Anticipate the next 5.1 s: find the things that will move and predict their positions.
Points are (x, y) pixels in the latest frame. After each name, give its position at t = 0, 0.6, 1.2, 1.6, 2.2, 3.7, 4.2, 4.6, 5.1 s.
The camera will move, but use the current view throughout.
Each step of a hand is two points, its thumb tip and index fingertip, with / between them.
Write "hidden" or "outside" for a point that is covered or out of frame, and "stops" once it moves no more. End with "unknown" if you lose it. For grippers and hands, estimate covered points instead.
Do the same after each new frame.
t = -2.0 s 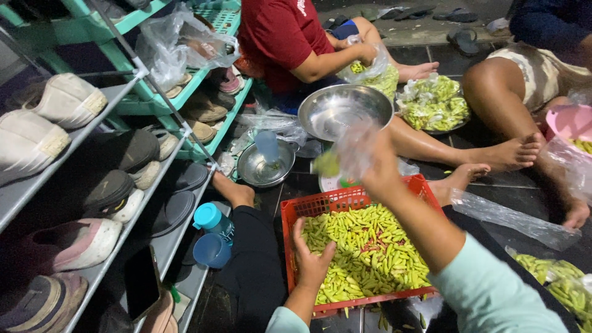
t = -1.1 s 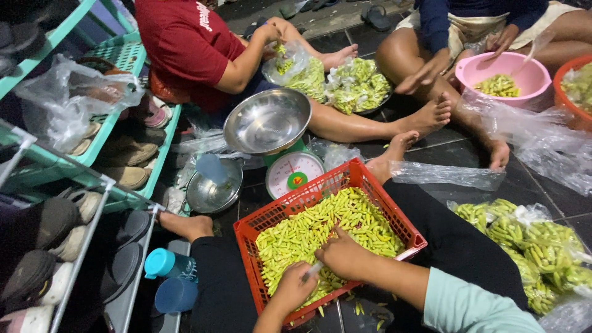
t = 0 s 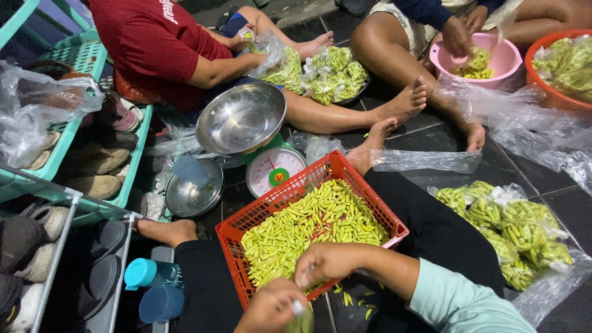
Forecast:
small clear plastic bag of green chilies: (300, 317) (298, 271) (302, 272) (298, 276) (295, 283) (501, 179) stops
long clear plastic bag: (426, 162) (426, 162) (426, 162) (426, 162) (426, 162) (428, 161) (366, 146) (285, 247) (301, 229)
left hand: (303, 303)/(305, 304) (284, 268)/(288, 264) (295, 264)/(298, 259) (286, 261)/(291, 252) (286, 266)/(291, 251) (308, 262)/(298, 247) (308, 260)/(297, 242) (283, 271)/(300, 261) (282, 281)/(273, 263)
right hand: (302, 285)/(300, 288) (294, 264)/(292, 252) (299, 259)/(300, 251) (300, 260)/(293, 254) (290, 271)/(290, 270) (402, 161)/(401, 154) (359, 173)/(358, 155) (338, 225)/(310, 192) (340, 190)/(328, 183)

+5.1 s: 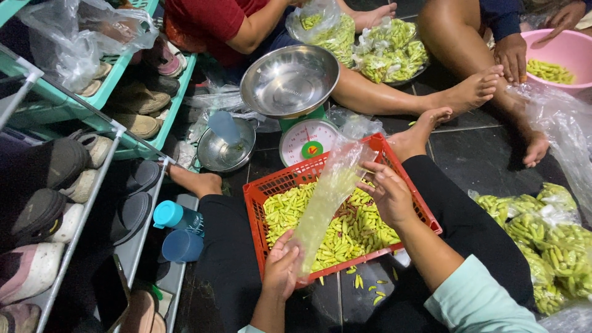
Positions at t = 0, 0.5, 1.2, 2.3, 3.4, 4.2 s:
long clear plastic bag: (326, 205) (323, 226) (300, 225) (311, 238) (307, 235) (307, 250)
left hand: (298, 249)/(291, 231) (301, 245)/(301, 244) (304, 246)/(311, 251) (300, 247)/(302, 240) (300, 240)/(303, 236) (326, 259)/(321, 230)
right hand: (377, 174)/(365, 164) (297, 275)/(307, 252) (323, 249)/(321, 248) (312, 246)/(313, 248) (322, 260)/(306, 245) (318, 259)/(314, 263)

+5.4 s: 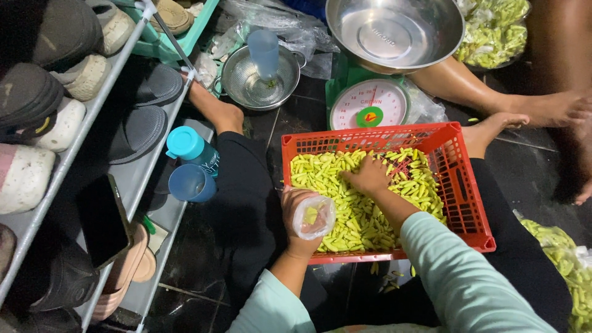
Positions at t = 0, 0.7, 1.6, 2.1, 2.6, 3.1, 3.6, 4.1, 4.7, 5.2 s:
long clear plastic bag: (313, 217) (329, 206) (354, 198) (335, 197) (335, 196) (336, 196) (344, 197) (347, 200) (348, 199) (352, 205)
handful of green chilies: hidden hidden hidden hidden hidden hidden (386, 189) (352, 193) hidden hidden
left hand: (328, 208)/(315, 198) (338, 205)/(329, 200) (374, 210)/(361, 191) (356, 206)/(338, 180) (356, 202)/(337, 179) (360, 205)/(341, 180) (361, 207)/(346, 182) (363, 208)/(345, 192) (364, 211)/(318, 164) (364, 212)/(316, 167)
right hand: (341, 172)/(364, 165) (352, 219)/(345, 207) (365, 200)/(355, 197) (348, 216)/(360, 196) (340, 250)/(346, 211) (352, 250)/(342, 223) (395, 207)/(374, 189) (360, 206)/(347, 198) (378, 172)/(372, 168) (350, 254)/(356, 216)

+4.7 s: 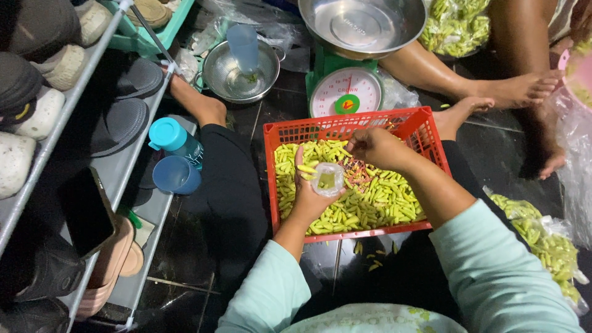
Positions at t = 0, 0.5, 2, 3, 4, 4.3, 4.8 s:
long clear plastic bag: (327, 179) (330, 184) (328, 183) (329, 184) (386, 6) (393, 32) (384, 33)
left hand: (343, 190)/(298, 148) (343, 191)/(296, 151) (343, 191)/(294, 149) (347, 191)/(296, 150) (334, 190)/(305, 157) (335, 189)/(307, 157) (338, 195)/(314, 162)
right hand: (355, 154)/(349, 151) (334, 236)/(339, 200) (334, 171)/(324, 171) (333, 178)/(333, 171) outside (444, 33)/(453, 23) (405, 143)/(405, 144)

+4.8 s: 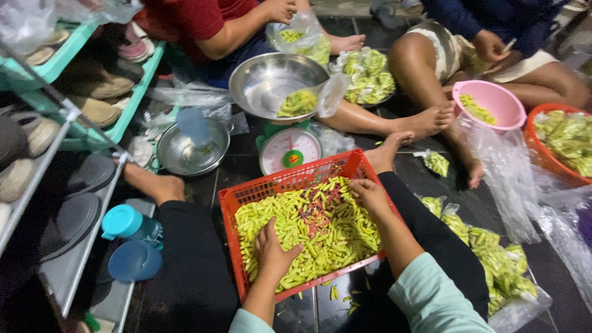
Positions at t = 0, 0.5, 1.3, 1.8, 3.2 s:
long clear plastic bag: (308, 101) (301, 99) (260, 237) (261, 219) (300, 248)
left hand: (301, 245)/(273, 218) (303, 249)/(278, 223) (300, 251)/(277, 225) (286, 250)/(287, 253) (298, 245)/(291, 242)
right hand: (350, 184)/(351, 185) (304, 101)/(315, 82) (277, 239)/(273, 231) (245, 281)/(234, 237) (311, 218)/(321, 229)

